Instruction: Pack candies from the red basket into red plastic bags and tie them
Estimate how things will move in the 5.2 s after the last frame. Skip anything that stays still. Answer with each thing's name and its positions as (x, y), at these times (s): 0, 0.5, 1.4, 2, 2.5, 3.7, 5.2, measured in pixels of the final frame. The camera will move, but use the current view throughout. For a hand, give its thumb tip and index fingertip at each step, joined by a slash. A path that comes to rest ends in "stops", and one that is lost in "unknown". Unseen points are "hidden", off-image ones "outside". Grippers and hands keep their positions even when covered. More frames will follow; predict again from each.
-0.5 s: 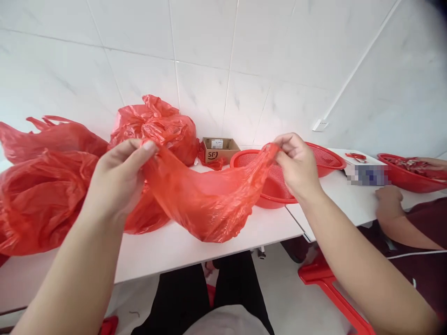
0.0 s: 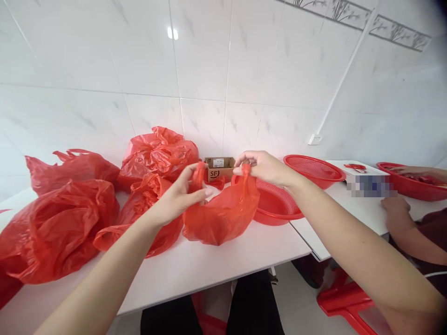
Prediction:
small red plastic bag: (220, 212) (208, 235) (208, 221) (206, 215) (214, 236) (212, 237) (214, 232)
left hand: (212, 190)/(208, 167) (216, 178)/(215, 188) (194, 195)/(204, 190) (184, 224)/(186, 233) (218, 204)/(221, 208) (207, 220)/(211, 213) (209, 216)/(213, 212)
right hand: (233, 175)/(236, 170) (212, 182)/(208, 173) (207, 187)/(198, 184) (224, 184)/(224, 190) (208, 188)/(205, 189) (224, 227)/(220, 230) (224, 224)/(221, 225)

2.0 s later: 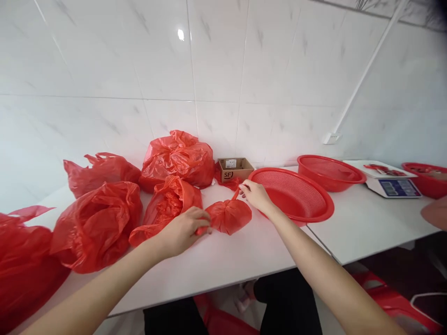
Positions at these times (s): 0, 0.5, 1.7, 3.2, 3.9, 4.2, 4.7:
small red plastic bag: (228, 216) (238, 237) (232, 237) (234, 232) (238, 234) (237, 222) (240, 231)
left hand: (211, 224)/(211, 233) (242, 206)/(243, 210) (227, 220)/(230, 213) (230, 217)/(233, 213) (228, 205)/(232, 216) (232, 210)/(227, 217) (236, 222)/(235, 222)
right hand: (243, 185)/(243, 192) (230, 191)/(227, 191) (242, 228)/(239, 230) (243, 225)/(240, 226) (245, 187)/(241, 194) (246, 203)/(244, 207) (247, 216)/(241, 210)

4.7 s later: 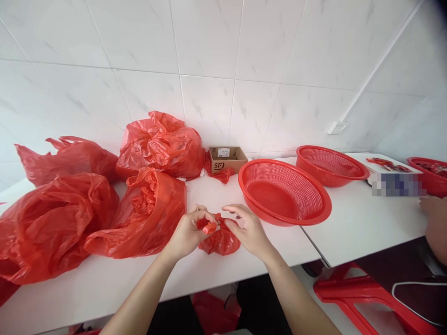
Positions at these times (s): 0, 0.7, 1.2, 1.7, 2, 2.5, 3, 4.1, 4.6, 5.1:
small red plastic bag: (219, 237) (214, 255) (207, 249) (208, 259) (227, 261) (224, 260) (222, 261) hidden hidden hidden
left hand: (216, 227)/(215, 227) (212, 224)/(216, 218) (215, 224)/(219, 223) (213, 218)/(219, 222) (230, 242)/(228, 229) (228, 244)/(229, 245) (220, 226)/(227, 219) unknown
right hand: (229, 220)/(223, 212) (222, 220)/(219, 219) (222, 226)/(221, 227) (230, 238)/(232, 240) (230, 227)/(230, 228) (234, 221)/(234, 222) (227, 230)/(230, 211) (223, 233)/(221, 227) (236, 240)/(236, 237) (234, 239)/(233, 239)

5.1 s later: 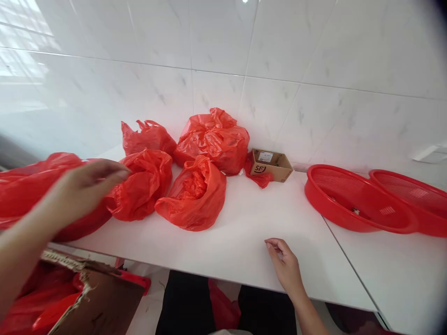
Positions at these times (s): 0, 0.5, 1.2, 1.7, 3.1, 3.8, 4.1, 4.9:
small red plastic bag: hidden (188, 170) (258, 222) (277, 214) (261, 223) (270, 253) (274, 257) (270, 246)
red plastic basket: (358, 200) (358, 200) (358, 200) (358, 200) (358, 200) (362, 204) (333, 209) (340, 207)
red and yellow candy packet: hidden hidden hidden hidden hidden hidden (340, 232) (331, 217)
left hand: (124, 171)/(125, 173) (187, 158)/(183, 159) (236, 210)/(232, 224) (253, 220)/(247, 216) (229, 205)/(230, 206) (239, 219)/(236, 221) (243, 222)/(238, 223) (240, 217)/(240, 216)
right hand: (268, 244)/(266, 244) (270, 245)/(266, 246) (283, 221)/(278, 220) (300, 217)/(296, 217) (297, 252)/(294, 250) (330, 205)/(328, 199) (315, 199)/(315, 188) (315, 216)/(303, 199)

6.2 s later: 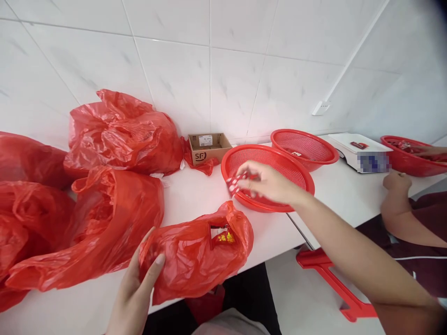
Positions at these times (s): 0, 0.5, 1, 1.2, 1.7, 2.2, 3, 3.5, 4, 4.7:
small red plastic bag: (199, 253) (198, 257) (193, 254) (194, 265) (190, 259) (195, 257) (189, 256) (191, 259) (189, 261) (183, 264)
red and yellow candy packet: (223, 237) (220, 242) (218, 242) (217, 242) (212, 244) (218, 243) (219, 242) (218, 246) (212, 252) (214, 256)
red polka-dot candy packet: (233, 184) (186, 256) (185, 253) (185, 256) (179, 258) (182, 257) (175, 257) hidden hidden hidden
red candy packet with round logo: hidden hidden (231, 181) (196, 227) (194, 256) (197, 257) (203, 252) (204, 255) hidden hidden
red candy packet with gold label: hidden hidden hidden (261, 188) (260, 190) (259, 190) (186, 257) (188, 259) (181, 268) (176, 274)
left hand: (163, 252)/(154, 237) (153, 246)/(157, 231) (153, 260)/(145, 244) (152, 259)/(151, 259) (145, 261)/(148, 258) (149, 263)/(152, 254) (137, 263)/(137, 259) (143, 261)/(142, 260) (147, 277)/(145, 251) (124, 292)/(122, 272)
right hand: (236, 188)/(236, 185) (243, 189)/(242, 184) (223, 183)/(224, 181) (187, 239)/(190, 230) (213, 193)/(206, 185) (260, 199)/(258, 194) (252, 221)/(247, 209) (243, 206)/(239, 197) (241, 190)/(242, 191) (238, 219)/(221, 214)

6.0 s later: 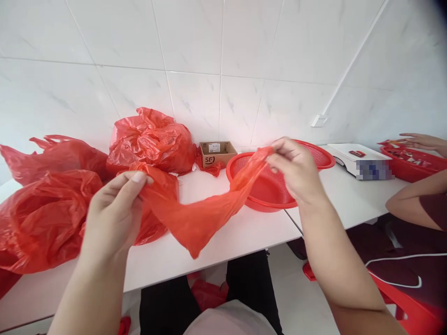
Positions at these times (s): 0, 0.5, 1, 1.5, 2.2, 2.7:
small red plastic bag: (198, 219) (211, 234) (208, 224) (211, 228) (205, 233) (212, 232)
left hand: (143, 173)/(148, 180) (223, 206)/(224, 197) (216, 194)/(218, 202) (201, 201)/(213, 189) (193, 210)/(202, 203) (200, 212)/(200, 198)
right hand: (260, 156)/(263, 160) (216, 183)/(216, 179) (228, 203)/(225, 193) (213, 197)/(208, 199) (206, 188)/(205, 195) (211, 216)/(218, 200)

